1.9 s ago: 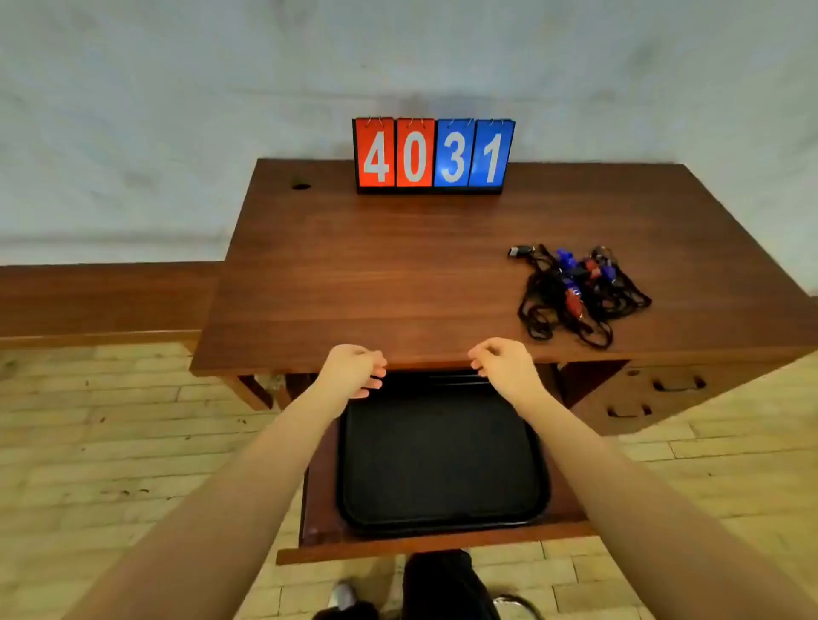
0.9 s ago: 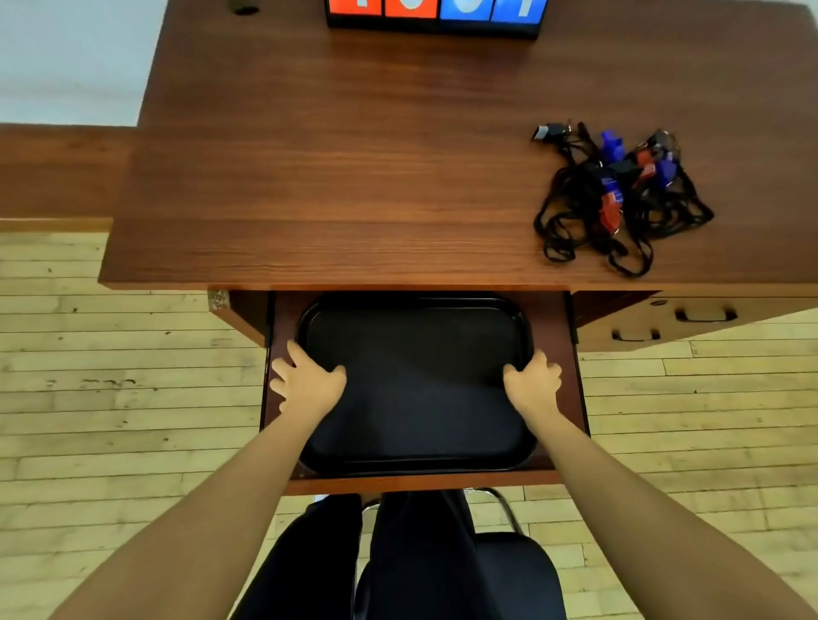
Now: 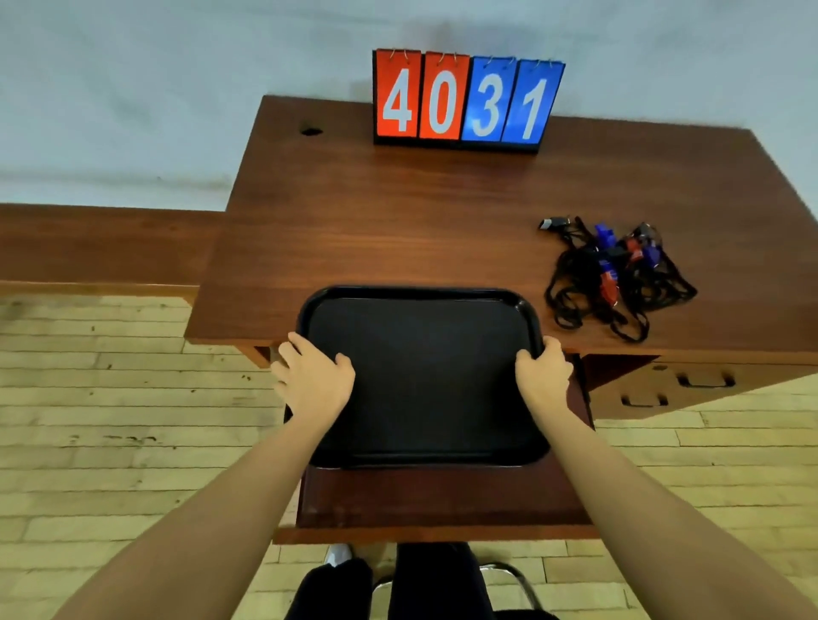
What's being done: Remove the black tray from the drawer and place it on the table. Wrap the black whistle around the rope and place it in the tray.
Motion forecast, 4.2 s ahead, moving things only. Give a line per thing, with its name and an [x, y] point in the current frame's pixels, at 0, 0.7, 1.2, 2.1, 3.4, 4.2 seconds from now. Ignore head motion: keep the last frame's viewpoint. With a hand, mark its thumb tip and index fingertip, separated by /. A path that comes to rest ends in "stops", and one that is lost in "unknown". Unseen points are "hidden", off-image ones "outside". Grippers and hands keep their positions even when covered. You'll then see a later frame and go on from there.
black plastic tray: [424, 376] [448, 278] [454, 266] [452, 273] stops
black whistle with gray tip and cord: [553, 224] [553, 224] [553, 224] [556, 221] [484, 173] [491, 168]
left hand: [338, 352]/[285, 333] [384, 266]/[346, 246] [390, 252]/[364, 229] [549, 218]/[546, 215] [480, 183]/[481, 178] [483, 192]/[490, 188]
right hand: [523, 351]/[536, 342] [516, 264]/[537, 253] [524, 257]/[542, 240] [574, 221]/[568, 206] [517, 175]/[508, 187] [514, 181]/[509, 178]

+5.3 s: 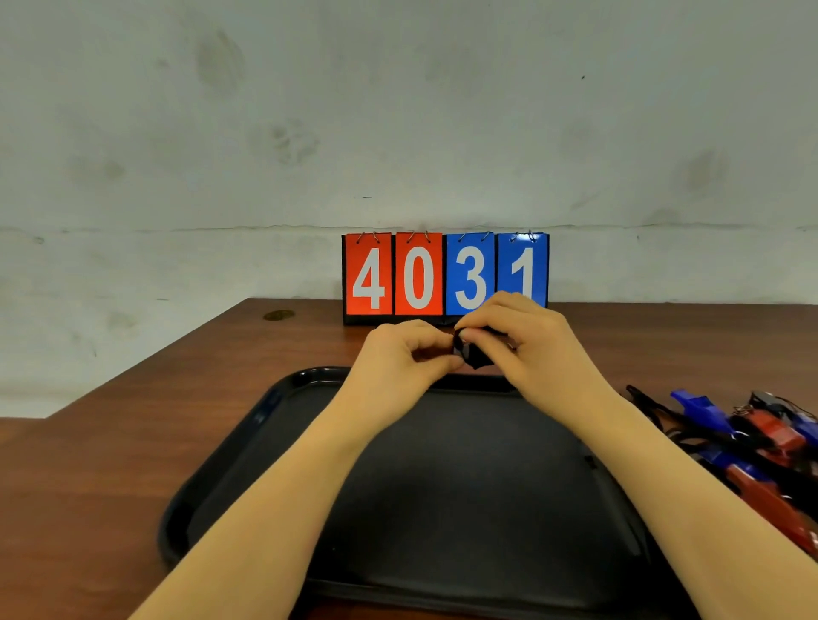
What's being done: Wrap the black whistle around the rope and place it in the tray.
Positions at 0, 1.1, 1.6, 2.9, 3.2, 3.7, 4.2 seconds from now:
black whistle with gray tip and cord: [473, 348] [471, 313] [463, 340] [457, 317] [453, 316] [480, 343] [500, 342]
left hand: [462, 353]/[471, 335] [455, 330]/[447, 317] [449, 346]/[450, 332] [438, 325]/[437, 312] [434, 321]/[433, 307] [458, 350]/[464, 331] [473, 349]/[481, 339]
right hand: [463, 328]/[456, 327] [466, 346]/[462, 361] [473, 326]/[466, 326] [458, 356]/[456, 376] [475, 316]/[462, 324] [484, 319]/[471, 315] [495, 321]/[487, 313]

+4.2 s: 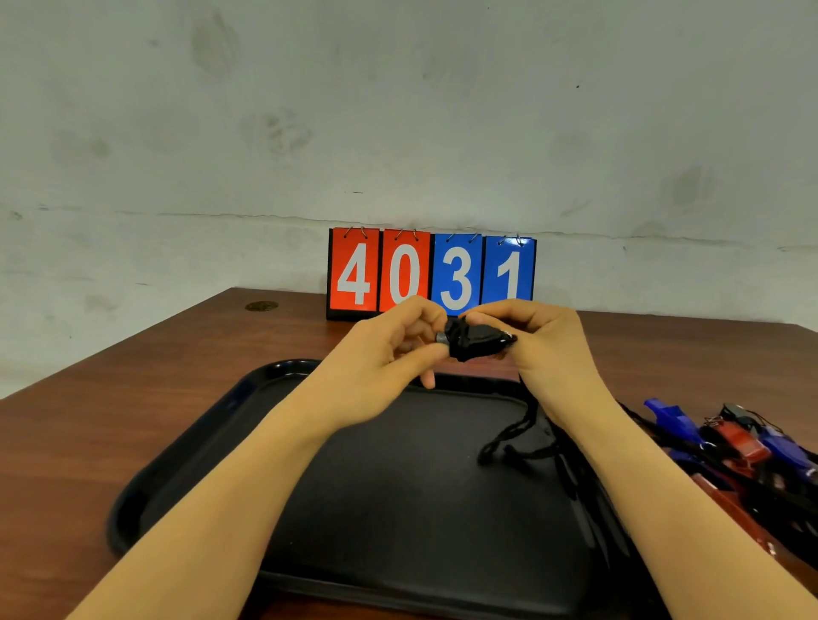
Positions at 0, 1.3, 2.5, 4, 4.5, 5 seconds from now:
black whistle with gray tip and cord: [474, 340] [449, 346] [417, 314] [445, 308] [442, 320] [435, 327]
left hand: [447, 345]/[455, 335] [431, 346]/[437, 334] [396, 316]/[399, 310] [429, 324]/[430, 312] [445, 334]/[424, 316] [445, 340]/[443, 305]
right hand: [471, 319]/[463, 310] [459, 325]/[452, 316] [441, 350]/[424, 343] [466, 316]/[460, 300] [460, 326]/[450, 307] [456, 327]/[453, 324]

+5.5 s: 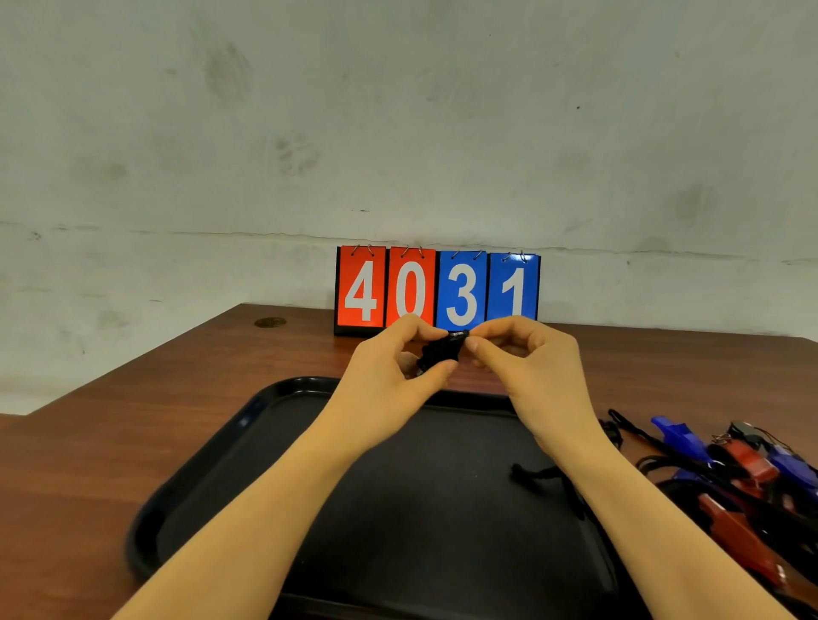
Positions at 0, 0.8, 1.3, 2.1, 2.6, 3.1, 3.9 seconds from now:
black whistle with gray tip and cord: [442, 349] [439, 341] [439, 354] [437, 363] [426, 361] [437, 361] [436, 352]
left hand: [453, 363]/[449, 336] [444, 344]/[453, 318] [458, 356]/[466, 340] [460, 360]/[461, 347] [453, 354]/[444, 346] [457, 375]/[445, 339] [452, 365]/[454, 339]
right hand: [467, 338]/[469, 330] [462, 335]/[462, 325] [467, 351]/[465, 344] [462, 362]/[461, 357] [455, 357]/[451, 350] [458, 353]/[448, 338] [465, 349]/[463, 350]

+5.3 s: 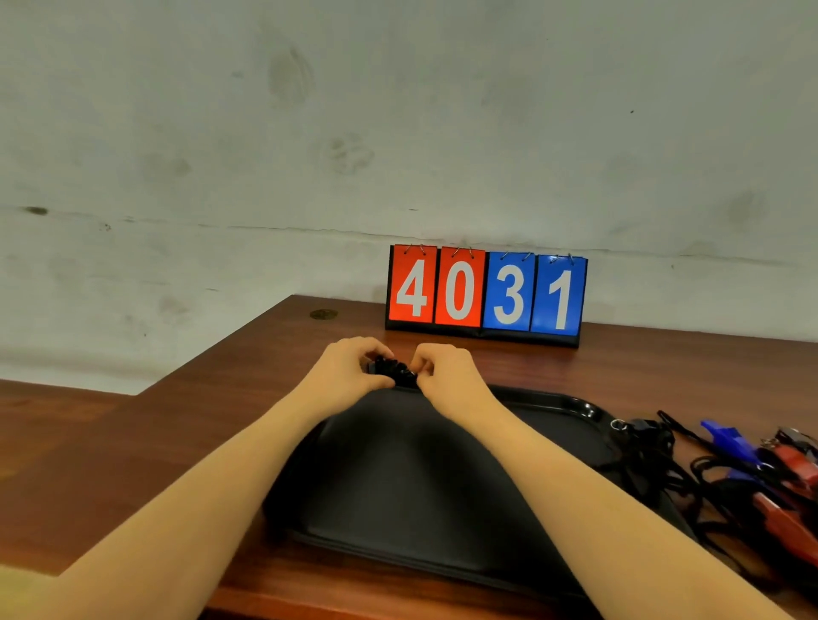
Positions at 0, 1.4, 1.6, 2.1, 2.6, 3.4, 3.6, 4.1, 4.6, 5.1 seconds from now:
black whistle with gray tip and cord: [390, 372] [379, 386] stops
black whistle with cord: [649, 437] [649, 437] [649, 437] [644, 429] [626, 348] [527, 325] [520, 319] [489, 335] [509, 340] [508, 349]
left hand: [394, 381]/[398, 359] [498, 406]/[496, 392] [561, 416]/[559, 406] [613, 409]/[613, 397] [591, 348]/[588, 335] [517, 335]/[509, 295] [509, 334]/[495, 290] [494, 337]/[489, 310] [486, 336]/[493, 312] [479, 348]/[490, 329]
right hand: [421, 371]/[411, 374] [550, 398]/[540, 405] [630, 405]/[608, 406] [643, 427]/[629, 411] [603, 352]/[613, 322] [534, 334]/[540, 306] [503, 367]/[500, 349] [532, 345]/[516, 348] [555, 335]/[542, 337] [584, 334]/[573, 303]

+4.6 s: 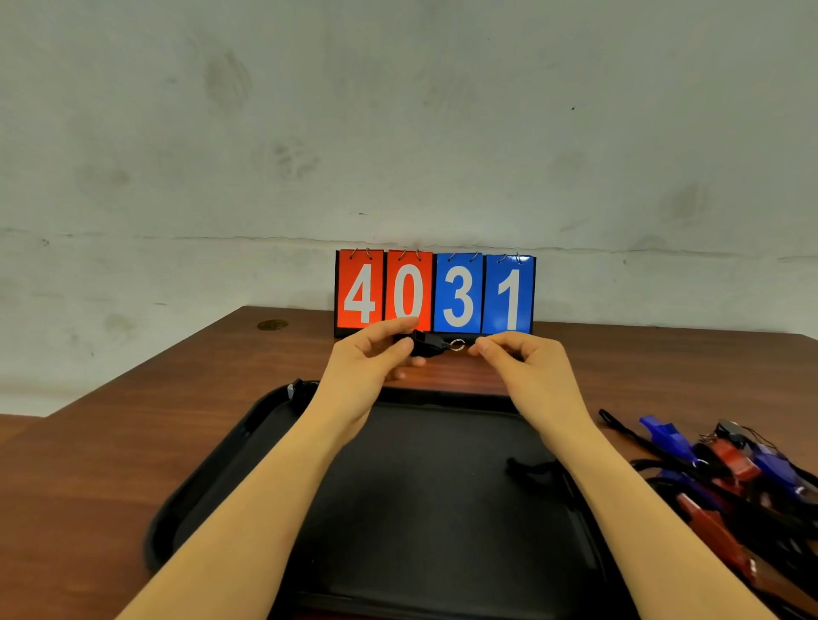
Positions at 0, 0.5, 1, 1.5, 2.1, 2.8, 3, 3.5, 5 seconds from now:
black whistle with cord: [424, 344] [427, 354] [449, 333] [442, 371] [475, 402] [440, 343] [437, 350] [456, 378] [433, 341]
left hand: [408, 340]/[417, 315] [403, 353]/[413, 333] [424, 352]/[428, 340] [431, 368]/[437, 352] [449, 393]/[454, 376] [418, 350]/[418, 341] [415, 352]/[416, 344] [432, 371]/[435, 357] [412, 341]/[412, 332]
right hand: [479, 336]/[469, 339] [510, 333]/[499, 302] [460, 368]/[460, 365] [450, 369]/[443, 357] [460, 363]/[456, 357] [440, 377]/[431, 382] [441, 373]/[432, 377] [463, 349]/[455, 343] [442, 364]/[427, 358]

